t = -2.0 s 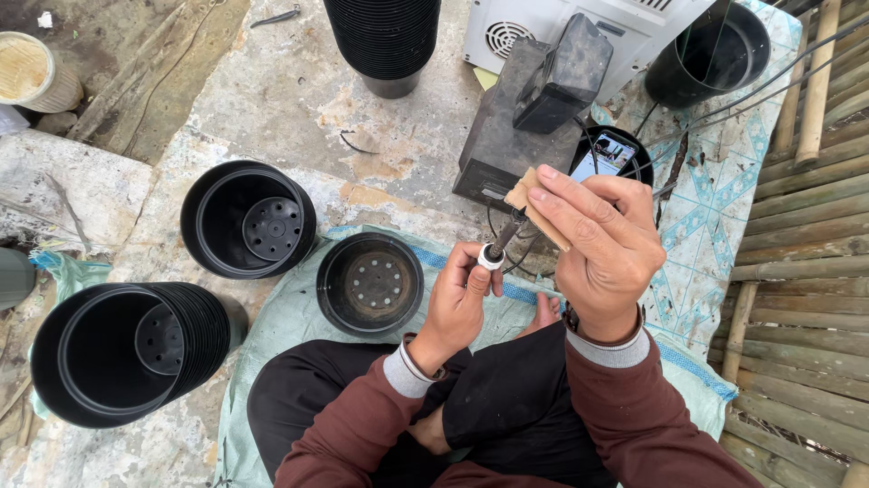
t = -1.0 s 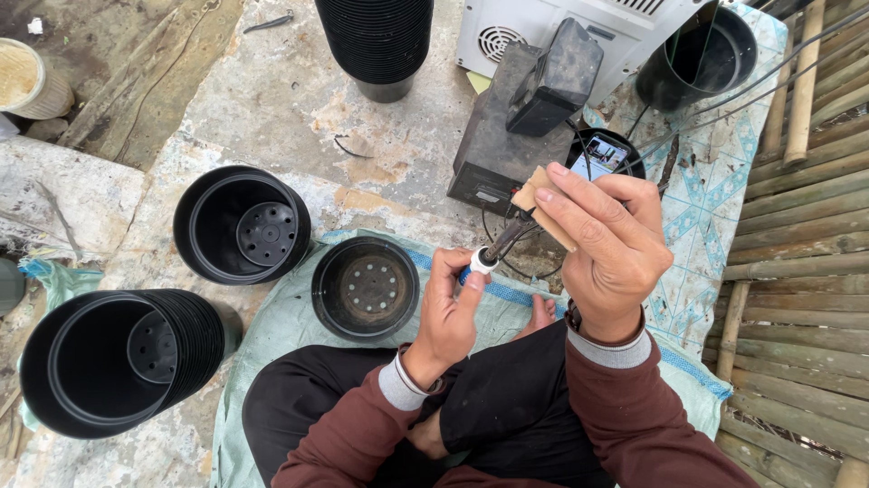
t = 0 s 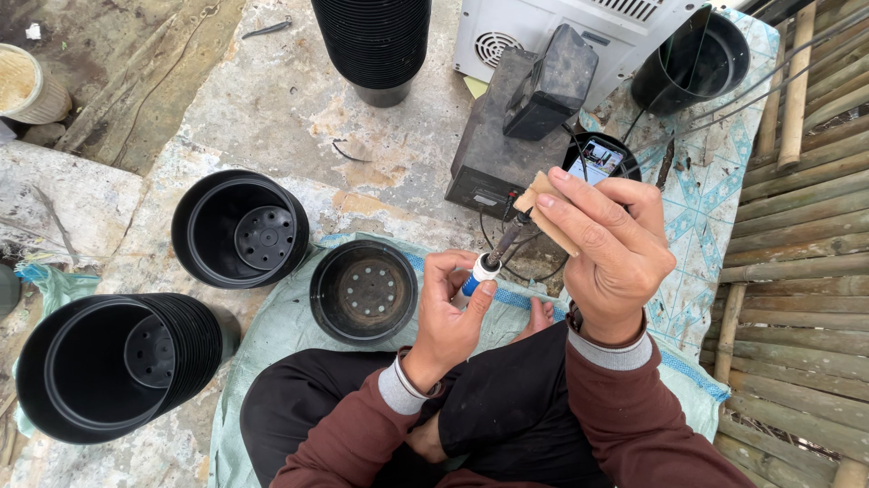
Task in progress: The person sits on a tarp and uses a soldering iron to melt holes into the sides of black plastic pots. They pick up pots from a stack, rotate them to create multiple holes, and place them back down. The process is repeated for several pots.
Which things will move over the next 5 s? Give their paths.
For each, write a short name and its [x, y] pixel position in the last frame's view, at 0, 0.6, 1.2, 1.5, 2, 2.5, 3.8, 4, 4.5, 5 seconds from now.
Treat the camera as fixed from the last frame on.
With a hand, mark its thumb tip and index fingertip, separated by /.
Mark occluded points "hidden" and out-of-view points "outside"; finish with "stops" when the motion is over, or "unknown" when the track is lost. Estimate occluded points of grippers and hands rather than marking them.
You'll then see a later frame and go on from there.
soldering iron with white and blue handle: [485, 267] [485, 266] [472, 252] [436, 231] [420, 230] [470, 261] [488, 272] [487, 270] [482, 261] [483, 260]
small piece of brown cardboard: [543, 209] [543, 214] [542, 220] [569, 200] [571, 198] [527, 205] [536, 217] [536, 216] [537, 219] [551, 202]
left hand: [493, 286]/[470, 265] [479, 272]/[495, 265] [467, 263]/[476, 253] [426, 240]/[444, 228] [408, 235]/[438, 227] [466, 274]/[476, 264] [473, 275]/[499, 280] [475, 275]/[495, 275] [478, 273]/[482, 263] [482, 272]/[484, 263]
right hand: [535, 212]/[543, 193] [535, 215]/[547, 195] [544, 219]/[545, 201] [581, 194]/[574, 181] [574, 188]/[571, 178] [542, 204]/[528, 185] [532, 230]/[531, 214] [525, 232]/[530, 213] [537, 219]/[538, 205] [574, 197]/[559, 184]

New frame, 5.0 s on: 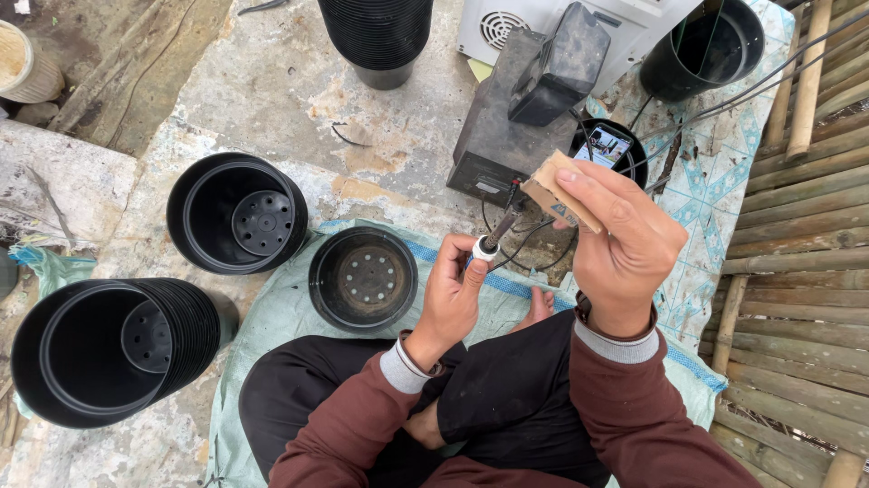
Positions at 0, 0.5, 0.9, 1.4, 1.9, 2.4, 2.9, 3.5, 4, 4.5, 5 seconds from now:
soldering iron with white and blue handle: [485, 249] [478, 244] [481, 246] [484, 249] [493, 258] [498, 261] [496, 260] [489, 257] [496, 262] [487, 262] [495, 269]
small piece of brown cardboard: [557, 191] [533, 176] [541, 176] [546, 188] [550, 189] [546, 192] [544, 192] [549, 192] [559, 193] [559, 196] [549, 197]
left hand: [484, 261]/[485, 252] [478, 256]/[479, 249] [482, 259]/[482, 251] [488, 264]/[483, 258] [497, 271]/[488, 263] [488, 268]/[508, 269] [482, 261]/[511, 274] [478, 266]/[498, 263] [487, 268]/[506, 273] [470, 263]/[492, 250] [479, 268]/[499, 272]
right hand: [580, 186]/[566, 173] [582, 210]/[560, 162] [558, 184]/[580, 147] [540, 194]/[561, 195] [551, 191]/[563, 194] [547, 196]/[563, 198] [547, 193]/[559, 196] [546, 202]/[558, 199] [558, 198]/[576, 194] [558, 204]/[574, 199] [547, 208]/[562, 202]

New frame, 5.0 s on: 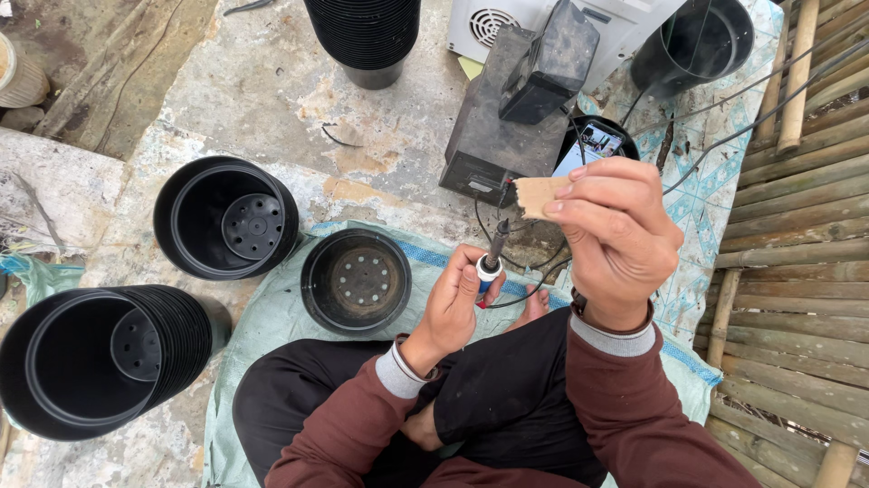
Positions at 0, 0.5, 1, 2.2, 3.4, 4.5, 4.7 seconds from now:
soldering iron with white and blue handle: [489, 268] [487, 272] [491, 271] [483, 255] [471, 245] [482, 253] [482, 255]
small piece of brown cardboard: [540, 197] [532, 206] [558, 192] [549, 196] [531, 214] [548, 199] [549, 201]
left hand: [473, 268]/[493, 271] [468, 265]/[493, 279] [473, 264]/[497, 280] [474, 262]/[481, 258] [481, 258]/[458, 245] [471, 260]/[477, 259] [469, 258]/[480, 260]
right hand: [540, 207]/[554, 202] [529, 217]/[539, 216] [557, 199]/[572, 200] [542, 215]/[542, 207] [531, 236]/[533, 232] [549, 210]/[553, 208] [548, 211]/[554, 208]

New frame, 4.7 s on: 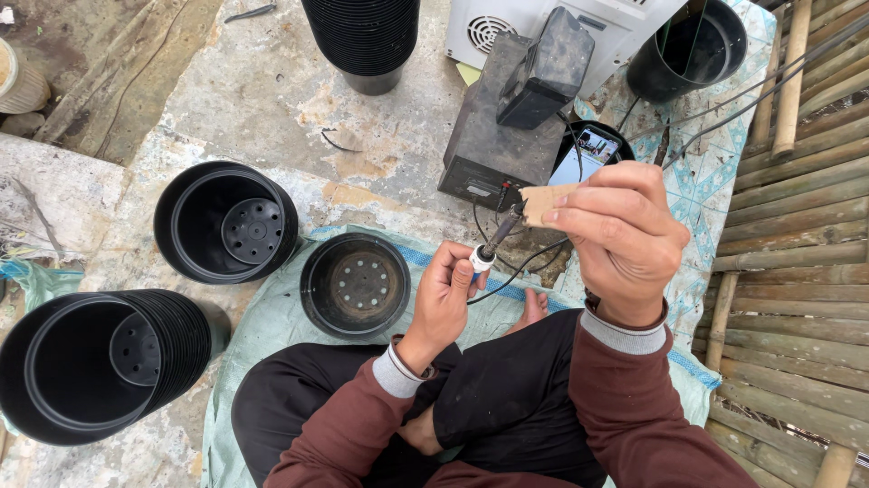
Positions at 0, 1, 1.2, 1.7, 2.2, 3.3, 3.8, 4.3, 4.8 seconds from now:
soldering iron with white and blue handle: [481, 259] [484, 270] [485, 272] [490, 276] [487, 270] [483, 266] [477, 259] stops
small piece of brown cardboard: [546, 205] [545, 212] [542, 214] [552, 206] [548, 209] [562, 202] [562, 204] [551, 198] [569, 182]
left hand: [468, 262]/[479, 264] [464, 258]/[493, 274] [466, 268]/[487, 270] [471, 272]/[487, 283] [473, 276]/[483, 278] [478, 275]/[475, 270] stops
right hand: [545, 215]/[551, 211] [546, 220]/[558, 218] [542, 220]/[554, 218] [553, 212]/[570, 210] [548, 220]/[557, 215] [560, 208]/[574, 204] [561, 206]/[578, 206] [551, 204]/[570, 202] [568, 189]/[591, 159]

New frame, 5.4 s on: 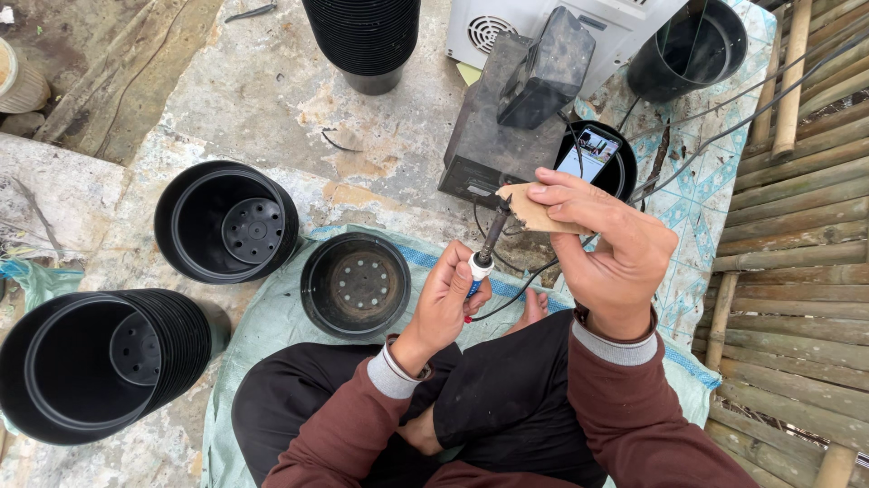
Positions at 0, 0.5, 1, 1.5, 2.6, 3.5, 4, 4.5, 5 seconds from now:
soldering iron with white and blue handle: [479, 266] [471, 260] [472, 259] [482, 265] [437, 247] [420, 244] [458, 292] [516, 137] [519, 116]
small piece of brown cardboard: [535, 207] [545, 200] [522, 207] [535, 205] [765, 244] [692, 277] [664, 291] stops
left hand: [462, 265]/[478, 275] [458, 265]/[466, 266] [467, 268]/[463, 264] [484, 275]/[473, 267] [428, 245]/[449, 236] [419, 260]/[422, 217] [454, 302]/[471, 288] outside outside
right hand: [553, 210]/[558, 207] [566, 204]/[571, 198] [539, 208]/[546, 211] [550, 204]/[561, 208] [777, 232]/[809, 237] [640, 277]/[642, 259] [503, 295]/[467, 265] [567, 135]/[565, 137] [572, 110]/[521, 91]

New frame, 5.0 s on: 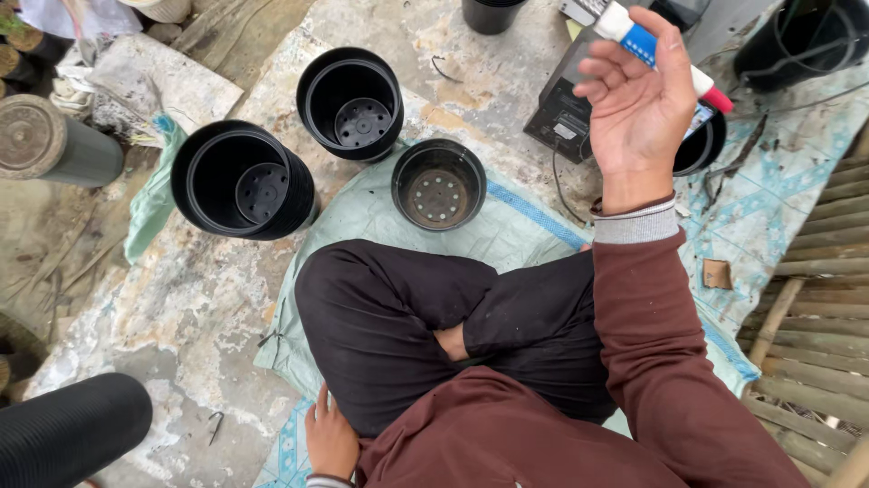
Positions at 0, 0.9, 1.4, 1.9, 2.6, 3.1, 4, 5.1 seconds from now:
soldering iron with white and blue handle: [629, 34] [648, 92] [653, 92] [640, 95] [642, 104] [623, 107] [608, 138] [573, 155]
dusty black plastic pot: [439, 184] [444, 145] [349, 93] [344, 85] [397, 73] [472, 149] [488, 183] [480, 181]
glossy black plastic pot: [349, 103] [349, 103] hidden hidden [425, 85] [484, 175] [492, 209] [482, 206]
left hand: [347, 413]/[347, 374] [439, 194]/[427, 174] [392, 135]/[379, 117] [386, 118]/[375, 122] [376, 105]/[365, 108] [465, 192]/[441, 146] [481, 198]/[474, 153] [467, 189]/[468, 147]
right hand: [680, 30]/[636, 11] [687, 79]/[655, 81] [693, 81]/[658, 87] [680, 82]/[647, 85] [663, 121]/[658, 87] [652, 122]/[632, 90] [594, 122]/[594, 133] [558, 140]/[555, 150]

